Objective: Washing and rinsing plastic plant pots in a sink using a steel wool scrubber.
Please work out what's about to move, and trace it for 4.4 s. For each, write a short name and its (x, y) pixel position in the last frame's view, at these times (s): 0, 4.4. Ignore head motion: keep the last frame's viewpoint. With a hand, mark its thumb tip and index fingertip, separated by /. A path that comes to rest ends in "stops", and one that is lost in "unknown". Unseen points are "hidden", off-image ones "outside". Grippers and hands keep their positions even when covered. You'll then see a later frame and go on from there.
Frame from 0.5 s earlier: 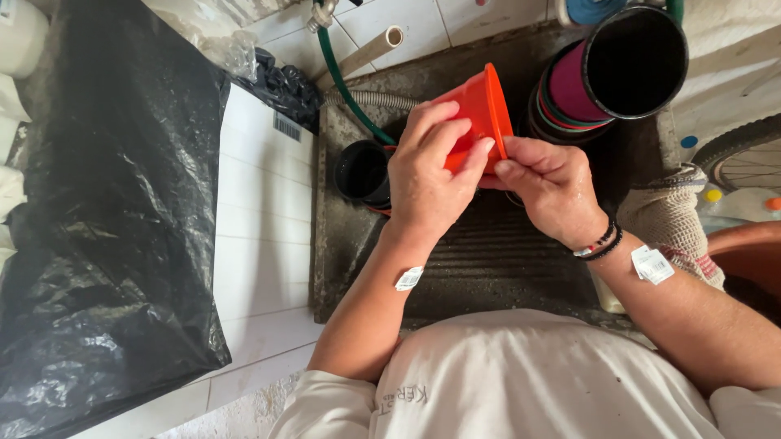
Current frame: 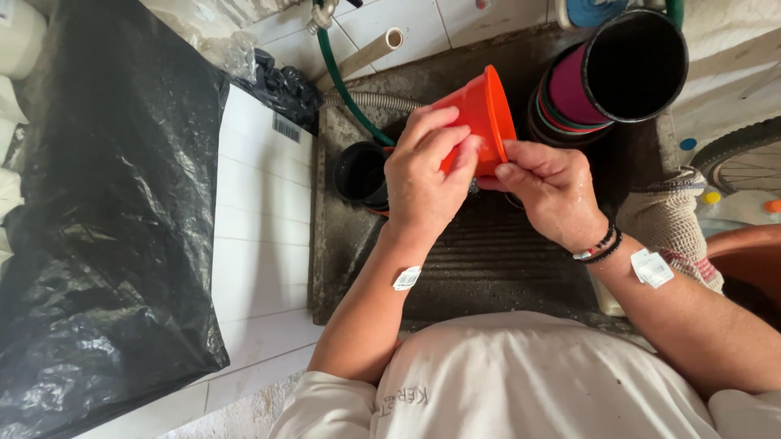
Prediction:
bright orange plastic pot: (473, 122) (365, 126)
left hand: (473, 134)/(468, 133) (336, 132)/(335, 118)

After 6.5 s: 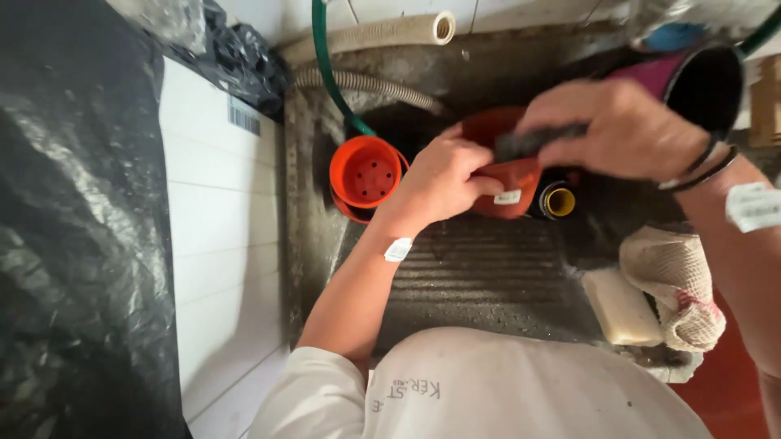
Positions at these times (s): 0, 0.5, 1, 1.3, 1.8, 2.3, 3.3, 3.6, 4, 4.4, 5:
terracotta-red plastic pot: (500, 165) (508, 159) (491, 138) (517, 154) (563, 203) (587, 221) (575, 223) (576, 223) (577, 230) (576, 235) (573, 242)
steel wool scrubber: (532, 141) (572, 186) (507, 187) hidden hidden hidden hidden hidden hidden hidden hidden
white barcode sticker: (508, 196) (515, 159) (497, 137) (518, 152) (544, 170) (558, 192) (547, 195) (547, 192) (544, 198) (541, 204) (542, 210)
left hand: (499, 188)/(477, 183) (478, 162)/(476, 169) (465, 152)/(466, 148) (486, 165)/(483, 157) (526, 192)/(535, 189) (549, 198)/(552, 198) (531, 191)/(528, 204) (546, 202)/(545, 186) (549, 202)/(545, 196) (530, 191)/(533, 194) (524, 201)/(520, 218)
right hand: (536, 161)/(522, 134) (569, 183)/(573, 169) (505, 200)/(511, 168) (523, 193)/(563, 107) (571, 178)/(574, 113) (596, 166)/(572, 134) (576, 170)/(559, 138) (573, 169)/(563, 136) (571, 175)/(561, 140) (574, 178)/(561, 145) (568, 179)/(557, 154)

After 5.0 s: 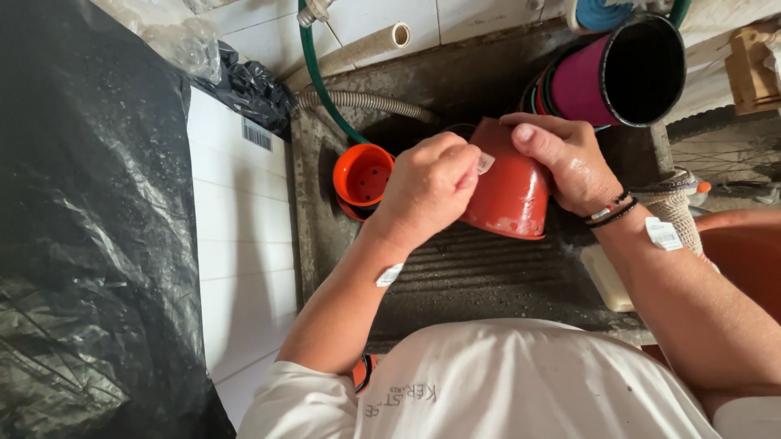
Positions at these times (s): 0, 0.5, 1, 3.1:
terracotta-red plastic pot: (506, 179) (509, 178) (507, 175) (521, 174)
left hand: (469, 157)/(468, 172) (474, 161)/(475, 171) (474, 167)/(471, 168) (452, 166)/(461, 150)
right hand: (506, 135)/(504, 122) (507, 135)/(507, 123) (503, 135)/(511, 118) (571, 141)/(522, 107)

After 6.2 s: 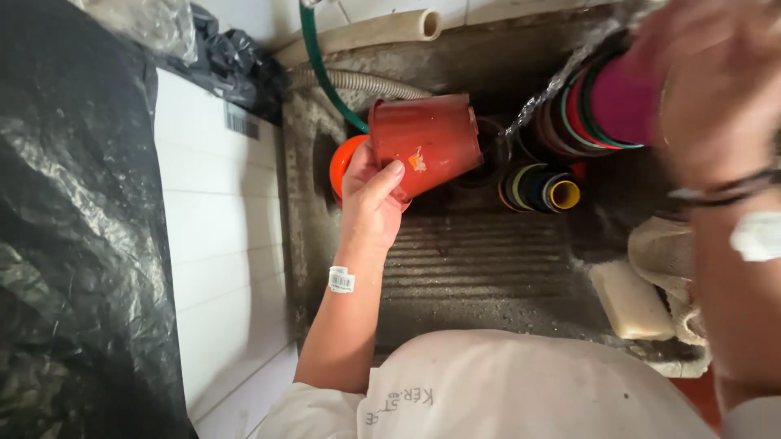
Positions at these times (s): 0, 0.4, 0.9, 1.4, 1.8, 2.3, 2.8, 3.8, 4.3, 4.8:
terracotta-red plastic pot: (423, 144) (441, 130) (485, 80) (506, 77) (504, 79) (509, 86) (526, 110) (492, 72) (517, 66) (475, 116)
steel wool scrubber: hidden hidden (567, 112) (532, 64) (520, 107) (528, 78) (539, 83) (566, 80) (582, 78) (529, 73)
left hand: (398, 163)/(395, 134) (422, 154)/(407, 122) (489, 125)/(482, 72) (533, 136)/(532, 89) (520, 134)/(521, 89) (534, 148)/(533, 109) (500, 162)/(514, 138) (481, 88)/(525, 80) (467, 89)/(516, 68) (449, 111)/(460, 89)
right hand: (683, 28)/(634, 69) (488, 155)/(485, 136) (551, 124)/(563, 92) (539, 89)/(543, 95) (531, 114)/(526, 120) (541, 89)/(546, 96) (532, 45)/(511, 51) (572, 37)/(577, 15) (607, 42)/(555, 38) (541, 87)/(537, 27)

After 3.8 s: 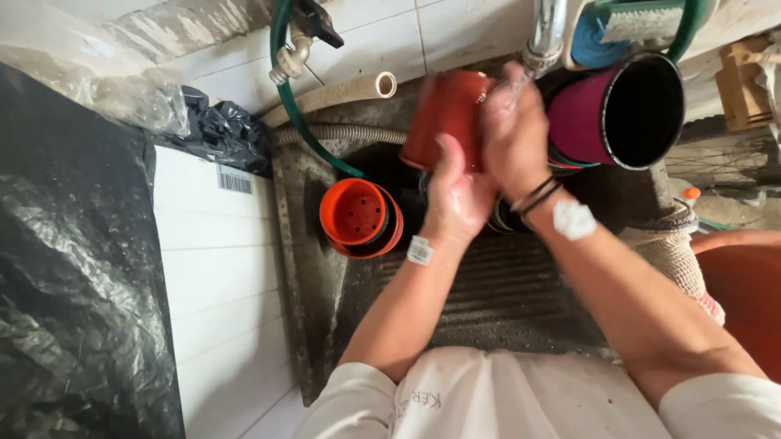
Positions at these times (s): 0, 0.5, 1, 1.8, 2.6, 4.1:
terracotta-red plastic pot: (449, 121) (468, 114) (438, 161) (464, 147) (451, 147) (437, 121)
steel wool scrubber: (515, 121) (527, 119) (473, 124) (523, 119) (498, 122) (457, 119)
left hand: (439, 137)/(479, 125) (426, 139)/(468, 116) (413, 160)/(423, 138) (454, 142)/(444, 127) (429, 149)/(434, 129) (471, 171)/(451, 175)
right hand: (512, 86)/(517, 64) (541, 89)/(499, 87) (486, 135)/(473, 86) (509, 107)/(516, 93) (493, 107)/(499, 99) (479, 110)/(465, 86)

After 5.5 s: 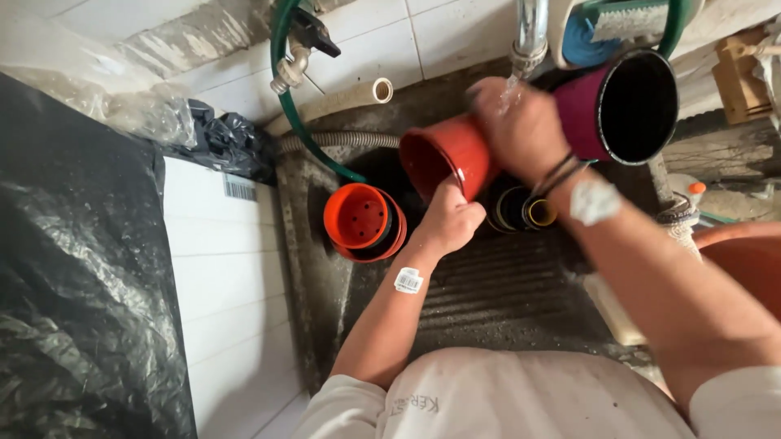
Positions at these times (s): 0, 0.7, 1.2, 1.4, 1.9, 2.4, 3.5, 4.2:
terracotta-red plastic pot: (451, 157) (442, 138) (459, 151) (466, 154) (439, 152) (475, 193) (445, 134) (455, 155)
steel wool scrubber: (477, 100) hidden hidden hidden (444, 164) (502, 149) (460, 122) (529, 114)
left hand: (473, 212)/(461, 203) (474, 193)/(472, 164) (459, 213)/(445, 194) (464, 200)/(470, 165) (469, 214)/(474, 194) (454, 218)/(475, 180) (440, 146)/(471, 129) (470, 199)/(469, 188)
right hand: (482, 102)/(476, 105) (466, 144)/(442, 123) (522, 66)/(533, 86) (495, 103)/(481, 96) (445, 171)/(436, 134) (472, 130)/(464, 138) (468, 124)/(451, 111) (541, 54)/(529, 74)

